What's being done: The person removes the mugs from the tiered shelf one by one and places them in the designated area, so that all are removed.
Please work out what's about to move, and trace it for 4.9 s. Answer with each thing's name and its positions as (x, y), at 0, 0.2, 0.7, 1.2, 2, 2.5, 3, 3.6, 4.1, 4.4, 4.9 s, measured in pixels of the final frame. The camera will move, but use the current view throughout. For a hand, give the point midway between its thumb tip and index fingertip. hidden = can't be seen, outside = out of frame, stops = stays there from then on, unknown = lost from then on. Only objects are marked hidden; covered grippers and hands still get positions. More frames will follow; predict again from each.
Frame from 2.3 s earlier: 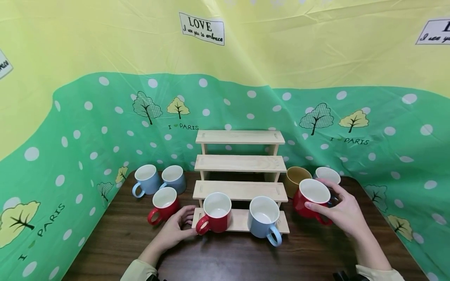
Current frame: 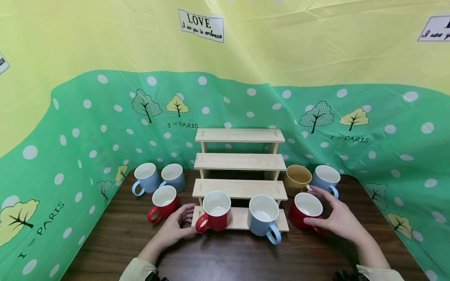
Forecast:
large light blue mug: (263, 215) (263, 215) (263, 215) (263, 215) (263, 215) (263, 215) (263, 215) (264, 216) (271, 213) (280, 209) (296, 201)
right hand: (315, 203) (315, 199) (302, 197) (280, 208) (269, 209) (269, 209) (268, 210) (270, 210) (277, 208) (286, 203) (306, 195)

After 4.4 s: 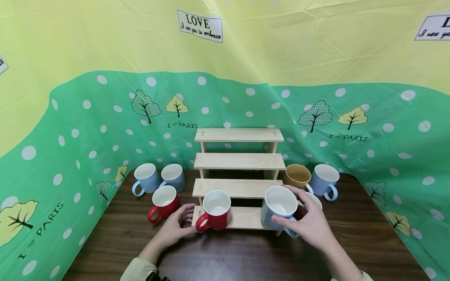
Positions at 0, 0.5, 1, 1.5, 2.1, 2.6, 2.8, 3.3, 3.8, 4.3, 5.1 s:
large light blue mug: (279, 208) (296, 200) (322, 192) (343, 191) (346, 199) (341, 205) (341, 206) stops
right hand: (285, 202) (305, 193) (333, 185) (354, 183) (356, 192) (350, 199) (350, 199) (350, 201) (349, 203) (350, 202) (356, 195)

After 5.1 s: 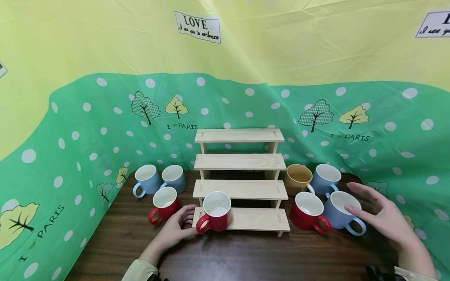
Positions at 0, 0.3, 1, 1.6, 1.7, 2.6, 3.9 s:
left hand: (205, 219) (205, 219) (205, 219) (205, 218) (205, 218) (204, 217) (215, 207)
right hand: (357, 195) (354, 191) (313, 200) (292, 215) (290, 216) (284, 221) (284, 221)

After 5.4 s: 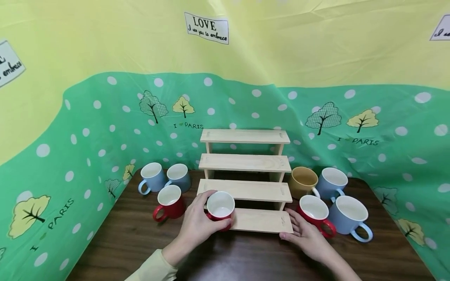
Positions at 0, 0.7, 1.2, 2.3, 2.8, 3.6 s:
red mug with white interior: (221, 211) (213, 205) (189, 189) (132, 179) (129, 190) (133, 201)
left hand: (231, 207) (223, 200) (197, 184) (136, 173) (133, 184) (138, 195)

